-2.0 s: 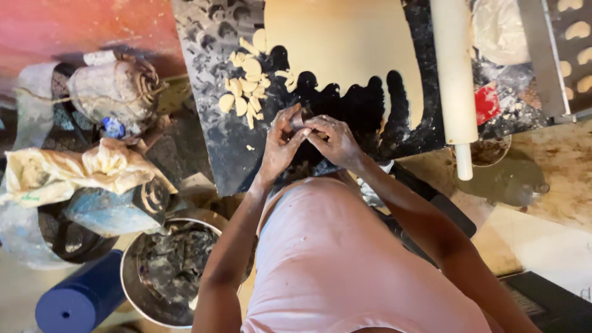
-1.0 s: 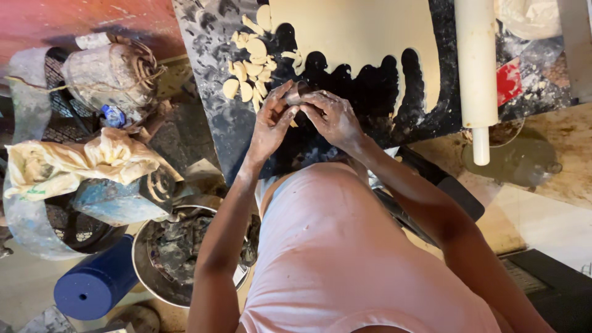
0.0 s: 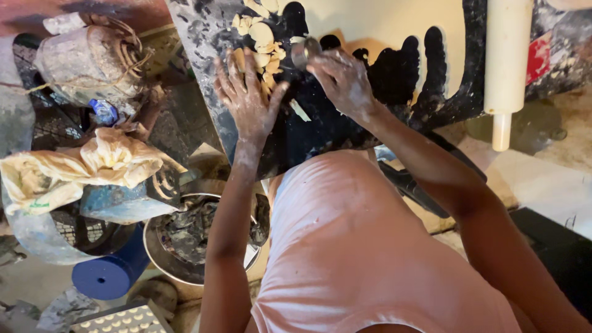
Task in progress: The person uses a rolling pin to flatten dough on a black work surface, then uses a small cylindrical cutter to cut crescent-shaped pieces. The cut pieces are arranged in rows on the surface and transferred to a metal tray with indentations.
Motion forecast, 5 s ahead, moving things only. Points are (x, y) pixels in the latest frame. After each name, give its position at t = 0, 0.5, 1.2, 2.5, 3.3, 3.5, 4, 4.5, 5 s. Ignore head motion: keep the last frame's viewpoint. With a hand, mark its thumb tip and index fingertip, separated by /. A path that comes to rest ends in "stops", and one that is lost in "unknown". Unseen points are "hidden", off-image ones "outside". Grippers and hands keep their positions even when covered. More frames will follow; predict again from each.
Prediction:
small cylindrical metal cutter: (304, 53) (304, 4) (284, 53) outside (317, 36) (300, 13) (286, 29) (273, 43) (310, 63)
pile of dough scraps: (259, 51) (245, 27) outside (218, 12) stops
crescent dough piece: hidden hidden hidden (243, 44) (220, 53) stops
crescent dough piece: hidden hidden hidden hidden (243, 89) (242, 90) (239, 80) (235, 76) (225, 82)
left hand: (286, 79)/(252, 49) (257, 1)/outside (249, 28)/outside (243, 45)/(234, 32) (248, 112)/(223, 82) (243, 98)/(224, 69) (238, 86)/(218, 58) (236, 87)/(202, 55) (240, 130)/(197, 109)
right hand: (309, 69)/(312, 62) (315, 17)/(307, 10) (294, 68)/(291, 57) outside (327, 55)/(322, 53) (307, 27)/(299, 20) (300, 3)/outside (290, 53)/(284, 54) (318, 79)/(314, 76)

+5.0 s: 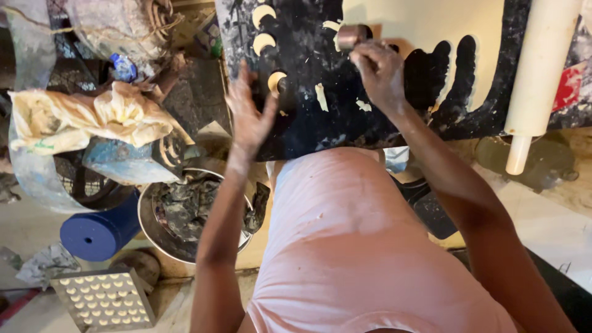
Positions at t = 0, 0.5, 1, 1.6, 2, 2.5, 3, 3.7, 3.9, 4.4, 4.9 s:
small cylindrical metal cutter: (352, 37) hidden hidden (291, 79) (348, 34) hidden hidden (353, 65) (385, 70) (370, 37) (366, 39)
crescent dough piece: (276, 80) (272, 65) (271, 68) stops
crescent dough piece: hidden hidden hidden hidden (271, 100) (268, 84) (267, 88) (266, 98) stops
left hand: (272, 92)/(237, 60) (272, 74)/(254, 39) (275, 80)/(249, 43) (271, 112)/(236, 84) (272, 108)/(240, 82) (272, 98)/(245, 64) (270, 101)/(245, 69) (290, 123)/(263, 90) (304, 109)/(293, 76) (341, 107)/(345, 87) (339, 111)/(343, 91)
right hand: (356, 54)/(352, 52) outside outside (308, 86)/(307, 87) (354, 46)/(352, 43) outside outside (361, 80)/(358, 80) (389, 84)/(390, 79) (377, 61)/(369, 47) (372, 64)/(367, 56)

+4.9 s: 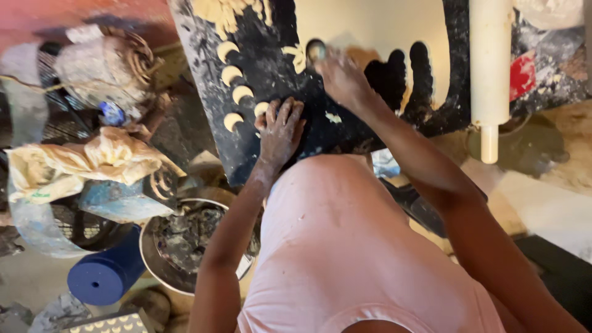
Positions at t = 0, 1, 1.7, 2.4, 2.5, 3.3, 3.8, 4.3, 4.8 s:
small cylindrical metal cutter: (315, 51) (308, 36) (307, 37) (336, 76) (335, 61) (301, 35) (304, 47) (333, 90) (327, 73)
crescent dough piece: hidden (303, 106) (278, 73) hidden hidden hidden hidden hidden hidden
crescent dough piece: hidden hidden hidden (283, 108) (286, 108) (247, 61) stops
crescent dough piece: hidden hidden hidden hidden hidden hidden hidden (284, 114) (252, 142)
left hand: (300, 122)/(299, 103) (284, 109)/(275, 90) (269, 81)/(269, 68) (274, 120)/(271, 89) (278, 113)/(283, 80) (265, 110)/(235, 86) (270, 133)/(243, 113) (282, 133)/(255, 107) (252, 147)/(231, 125)
right hand: (325, 73)/(320, 66) (318, 54)/(310, 45) (318, 50)/(311, 45) (345, 89)/(340, 86) (342, 76)/(339, 70) (315, 48)/(302, 40) (315, 52)/(307, 51) (339, 105)/(337, 102) (332, 84)/(330, 77)

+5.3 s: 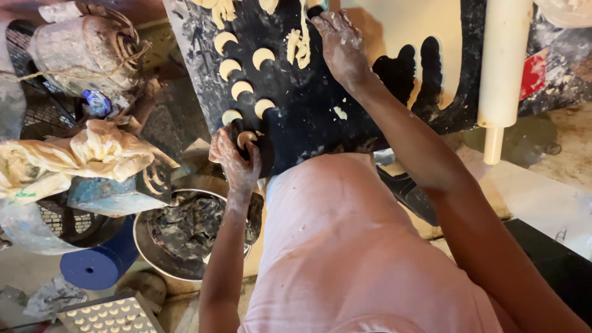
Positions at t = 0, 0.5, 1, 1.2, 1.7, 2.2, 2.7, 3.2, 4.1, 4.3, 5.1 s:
small cylindrical metal cutter: (315, 11) (310, 5) (305, 103) (331, 102) (334, 54) outside (315, 47) (360, 91) (348, 51) (349, 50) (370, 73)
crescent dough piece: hidden hidden hidden (298, 121) (293, 131) (281, 120) (294, 125) stops
crescent dough piece: hidden hidden hidden hidden hidden hidden hidden (310, 116) (279, 82) (289, 78) (289, 78)
left hand: (249, 145)/(223, 130) (250, 144)/(220, 129) (262, 152)/(229, 139) (285, 147)/(255, 125) (284, 134)/(277, 103) (278, 130)/(264, 106) (269, 141)/(249, 117) (300, 133)/(282, 101) (282, 107)/(249, 77) (284, 114)/(251, 90) (322, 115)/(311, 82)
right hand: (322, 27)/(315, 21) (320, 23)/(312, 17) (319, 109)/(316, 104) (338, 114)/(336, 112) (341, 66)/(338, 56) (317, 15)/(314, 12) (326, 54)/(323, 50) (367, 107)/(365, 102) (355, 68)/(347, 61) (353, 70)/(347, 62) (375, 88)/(371, 86)

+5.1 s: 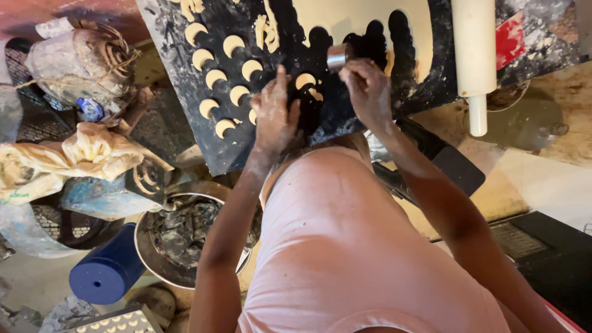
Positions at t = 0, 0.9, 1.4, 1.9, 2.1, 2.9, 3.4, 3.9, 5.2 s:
small cylindrical metal cutter: (339, 56) (316, 19) (346, 69) (369, 85) (379, 78) (302, 20) (322, 39) (334, 9) (346, 48)
crescent dough piece: hidden hidden hidden (307, 81) (303, 81) (284, 94) (291, 71) stops
left hand: (296, 103)/(278, 69) (303, 93)/(302, 58) (305, 85)/(311, 68) (295, 39)/(289, 15) (306, 91)/(293, 58) (294, 117)/(279, 91) (297, 111)/(292, 95) (310, 107)/(312, 90) (306, 104)/(306, 87)
right hand: (346, 72)/(342, 70) (326, 36)/(319, 28) (352, 79)/(349, 77) (371, 97)/(370, 96) (380, 92)/(379, 88) (312, 40)/(306, 34) (326, 51)/(324, 47) (348, 30)/(341, 23) (356, 56)/(351, 56)

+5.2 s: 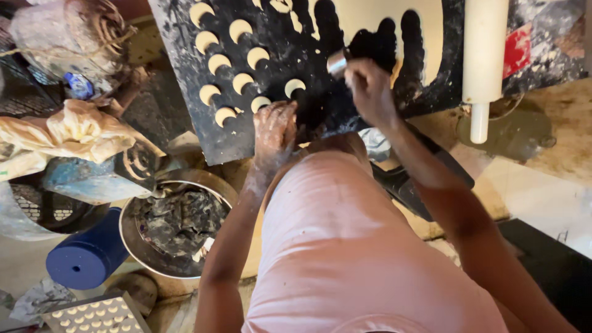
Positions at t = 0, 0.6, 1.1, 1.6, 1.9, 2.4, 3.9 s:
small cylindrical metal cutter: (338, 64) (371, 70) (314, 13) (314, 9) (308, 27) (355, 72) (307, 3)
crescent dough piece: hidden hidden hidden hidden hidden (300, 102) (280, 125)
left hand: (295, 119)/(295, 103) (314, 106)/(320, 75) (275, 81)/(261, 45) (278, 95)/(254, 69) (279, 97)/(256, 69) (297, 121)/(282, 91) (291, 131)/(267, 110)
right hand: (348, 73)/(343, 72) (372, 83)/(372, 79) (325, 29)/(314, 20) (325, 29)/(314, 20) (317, 35)/(310, 33) (361, 88)/(357, 85) (319, 22)/(309, 13)

